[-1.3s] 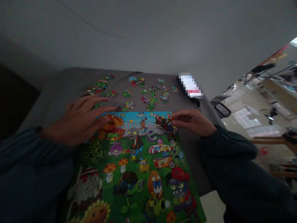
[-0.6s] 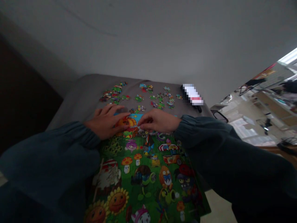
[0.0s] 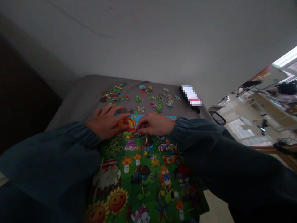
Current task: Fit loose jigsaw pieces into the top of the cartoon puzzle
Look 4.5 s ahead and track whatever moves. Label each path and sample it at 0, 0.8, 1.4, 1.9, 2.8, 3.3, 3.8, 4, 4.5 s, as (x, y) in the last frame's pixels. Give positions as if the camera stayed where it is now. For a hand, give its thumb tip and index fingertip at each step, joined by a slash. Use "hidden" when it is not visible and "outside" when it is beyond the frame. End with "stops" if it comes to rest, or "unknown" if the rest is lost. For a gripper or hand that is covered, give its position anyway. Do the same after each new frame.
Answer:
green and yellow jigsaw piece: (131, 111) (134, 107) (132, 145) (134, 162) (135, 160) (137, 157) stops
left hand: (128, 126)/(130, 115) (128, 122)/(127, 110) (135, 136)/(137, 119) (132, 153)/(141, 126) (134, 153)/(140, 127) (132, 154)/(139, 126) (129, 153)/(138, 124) stops
right hand: (138, 132)/(137, 133) (136, 110)/(134, 106) (144, 158)/(133, 150) (139, 172)/(132, 170) (137, 169)/(140, 165) (166, 110)/(165, 109) (145, 110)/(143, 108) (142, 110)/(141, 108) (153, 102)/(147, 97)

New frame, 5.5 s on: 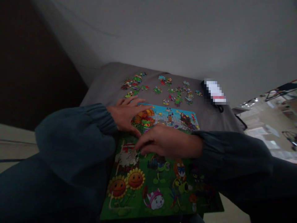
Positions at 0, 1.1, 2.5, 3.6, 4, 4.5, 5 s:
red and white striped jigsaw piece: (136, 150) (140, 107) (183, 125) (188, 108) (186, 110) stops
lime green jigsaw piece: (129, 95) (129, 95) (129, 95) (197, 149) (191, 180) (185, 180) (186, 180)
left hand: (141, 133)/(150, 106) (133, 98)/(139, 93) (177, 129)/(169, 114) (198, 157)/(196, 159) (188, 182)/(191, 188) (184, 181)/(186, 186) (181, 180)/(191, 173)
right hand: (141, 152)/(135, 152) (139, 128)/(141, 123) (183, 129)/(180, 126) (184, 111)/(184, 110) (182, 113)/(181, 112) stops

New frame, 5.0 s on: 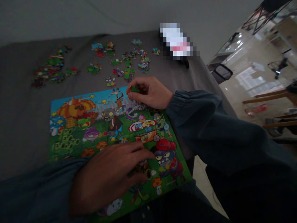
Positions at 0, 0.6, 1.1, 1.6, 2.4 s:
red and white striped jigsaw piece: (131, 89) (131, 90) (129, 92) (126, 100) (130, 124)
left hand: (142, 173)/(154, 160) (142, 177)/(139, 173) (141, 176)/(141, 176) (142, 170)/(143, 174) (93, 145)/(78, 152)
right hand: (127, 95)/(127, 94) (127, 94)/(127, 94) (126, 97)/(125, 97) (128, 100)/(122, 102) (133, 120)/(130, 121)

